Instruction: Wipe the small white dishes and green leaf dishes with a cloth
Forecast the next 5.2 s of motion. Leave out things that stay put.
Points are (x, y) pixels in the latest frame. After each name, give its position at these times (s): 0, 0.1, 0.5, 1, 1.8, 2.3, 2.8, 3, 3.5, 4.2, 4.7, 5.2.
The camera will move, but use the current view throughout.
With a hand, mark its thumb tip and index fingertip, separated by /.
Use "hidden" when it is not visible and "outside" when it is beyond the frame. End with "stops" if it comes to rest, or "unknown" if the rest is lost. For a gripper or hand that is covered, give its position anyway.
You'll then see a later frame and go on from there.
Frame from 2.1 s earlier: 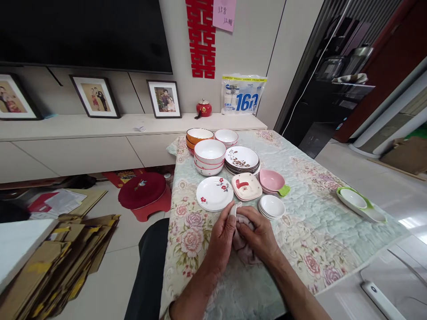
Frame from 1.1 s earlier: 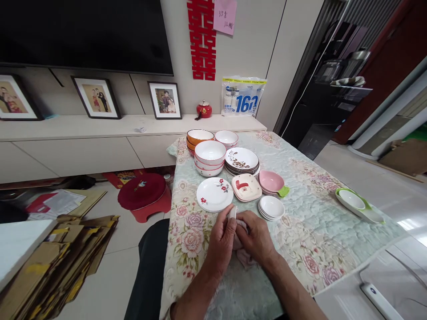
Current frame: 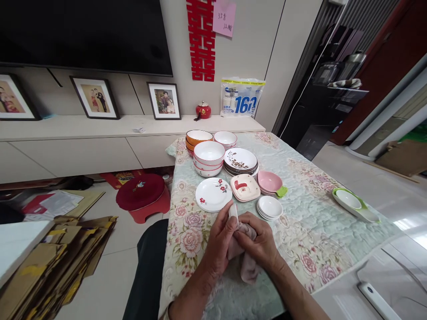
small white dish: (233, 216) (231, 216) (231, 218) (230, 220) (232, 218) (234, 227) (230, 227) (232, 226) (229, 228) (234, 222) stops
left hand: (236, 216)/(234, 202) (233, 215)/(232, 203) (227, 212)/(231, 203) (227, 213)/(234, 208) (241, 221)/(235, 217) (242, 231)/(239, 230) (239, 230)/(240, 223) (240, 229)/(238, 229) (238, 232)/(238, 227) (241, 226)/(238, 229) stops
right hand: (236, 230)/(233, 224) (234, 233)/(231, 226) (232, 234)/(229, 229) (234, 234)/(232, 231) (245, 218)/(242, 209) (244, 218)/(236, 210) (238, 228)/(229, 224) (242, 217)/(236, 215) (239, 225)/(231, 226) (246, 216)/(239, 208) (242, 217)/(235, 206) (246, 217)/(239, 208)

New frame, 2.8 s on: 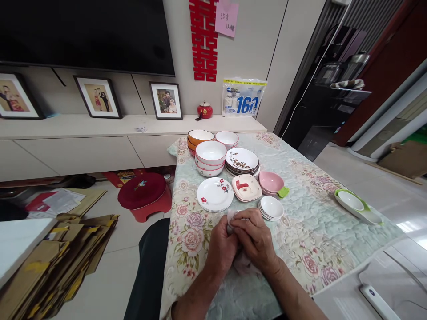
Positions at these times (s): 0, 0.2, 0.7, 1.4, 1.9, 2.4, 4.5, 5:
small white dish: (231, 227) (234, 226) (230, 228) (236, 222) (234, 223) (237, 223) hidden (236, 218)
right hand: (239, 228)/(230, 224) (243, 217)/(238, 215) (240, 225)/(232, 225) (247, 216)/(240, 208) (244, 217)/(236, 206) (247, 217)/(240, 208) (245, 213)/(238, 203) (246, 210)/(238, 209)

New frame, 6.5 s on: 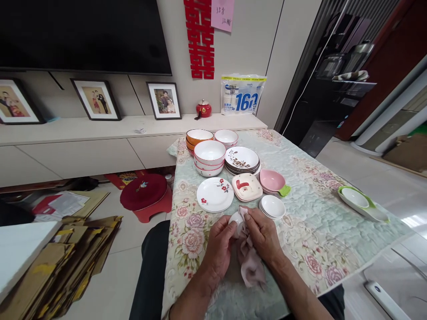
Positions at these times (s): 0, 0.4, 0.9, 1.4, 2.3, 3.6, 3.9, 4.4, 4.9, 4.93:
left hand: (241, 221)/(240, 224) (245, 226)/(245, 228) (244, 227)/(245, 227) (241, 225)/(243, 227) (242, 226)/(244, 225) (242, 223)/(241, 223) (235, 218)/(235, 213) (235, 219)/(234, 212) (237, 219)/(235, 214) (238, 219)/(236, 215)
right hand: (246, 216)/(238, 209) (249, 212)/(239, 209) (248, 214)/(239, 206) (246, 218)/(237, 209) (246, 215)/(238, 211) (249, 211)/(242, 208) (245, 217)/(243, 215) (244, 220)/(242, 221) (242, 222)/(239, 225) (241, 223)/(239, 225)

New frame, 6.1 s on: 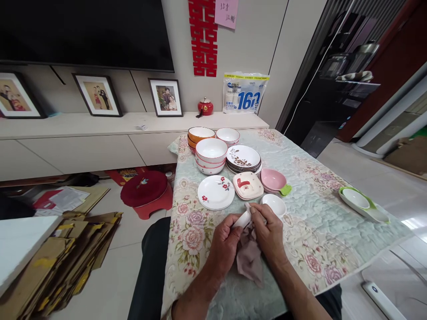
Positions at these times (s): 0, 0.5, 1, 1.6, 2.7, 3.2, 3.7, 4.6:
small white dish: (242, 220) (240, 220) (239, 218) (234, 223) (234, 225) (236, 218) (237, 218) (237, 223)
left hand: (245, 226)/(248, 221) (241, 220)/(242, 221) (238, 220)/(240, 219) (242, 221)/(243, 222) (241, 223)/(244, 224) (241, 219)/(239, 216) (241, 221)/(239, 220) (242, 224)/(242, 224)
right hand: (252, 210)/(246, 207) (248, 211)/(244, 209) (250, 210)/(243, 206) (245, 217)/(239, 212) (244, 219)/(236, 214) (246, 216)/(243, 216) stops

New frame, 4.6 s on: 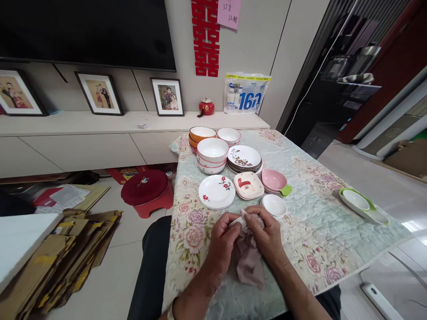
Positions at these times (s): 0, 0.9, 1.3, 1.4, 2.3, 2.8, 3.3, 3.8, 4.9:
left hand: (243, 223)/(243, 223) (242, 220)/(241, 220) (242, 219)/(238, 218) (243, 219)/(239, 219) (242, 220)/(242, 219) (247, 226)/(247, 225) (245, 222)/(243, 217) (242, 220)/(240, 214) (232, 211)/(239, 209)

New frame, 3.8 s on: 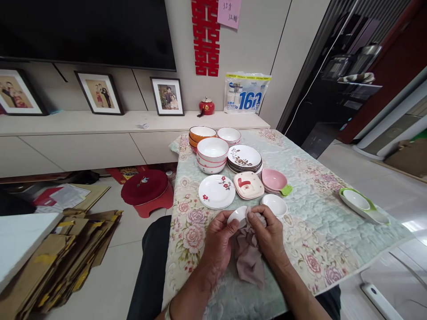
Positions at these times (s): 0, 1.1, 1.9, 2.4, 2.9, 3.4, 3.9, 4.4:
pale pink cloth: (249, 256) (251, 262) (250, 269) (251, 271) (250, 267) (250, 269) (249, 271) (249, 273)
left hand: (242, 220)/(240, 214) (232, 210)/(239, 209) (239, 217)/(242, 206) (236, 215)/(237, 205) (240, 218)/(244, 206) (235, 215)/(240, 206) (232, 214)/(235, 204) (235, 215)/(237, 203)
right hand: (249, 213)/(249, 215) (245, 217)/(245, 217) (237, 223)/(235, 228) (238, 224)/(234, 229) (246, 218)/(241, 217) (243, 218)/(238, 221) (237, 222)/(234, 228) (234, 226)/(231, 232)

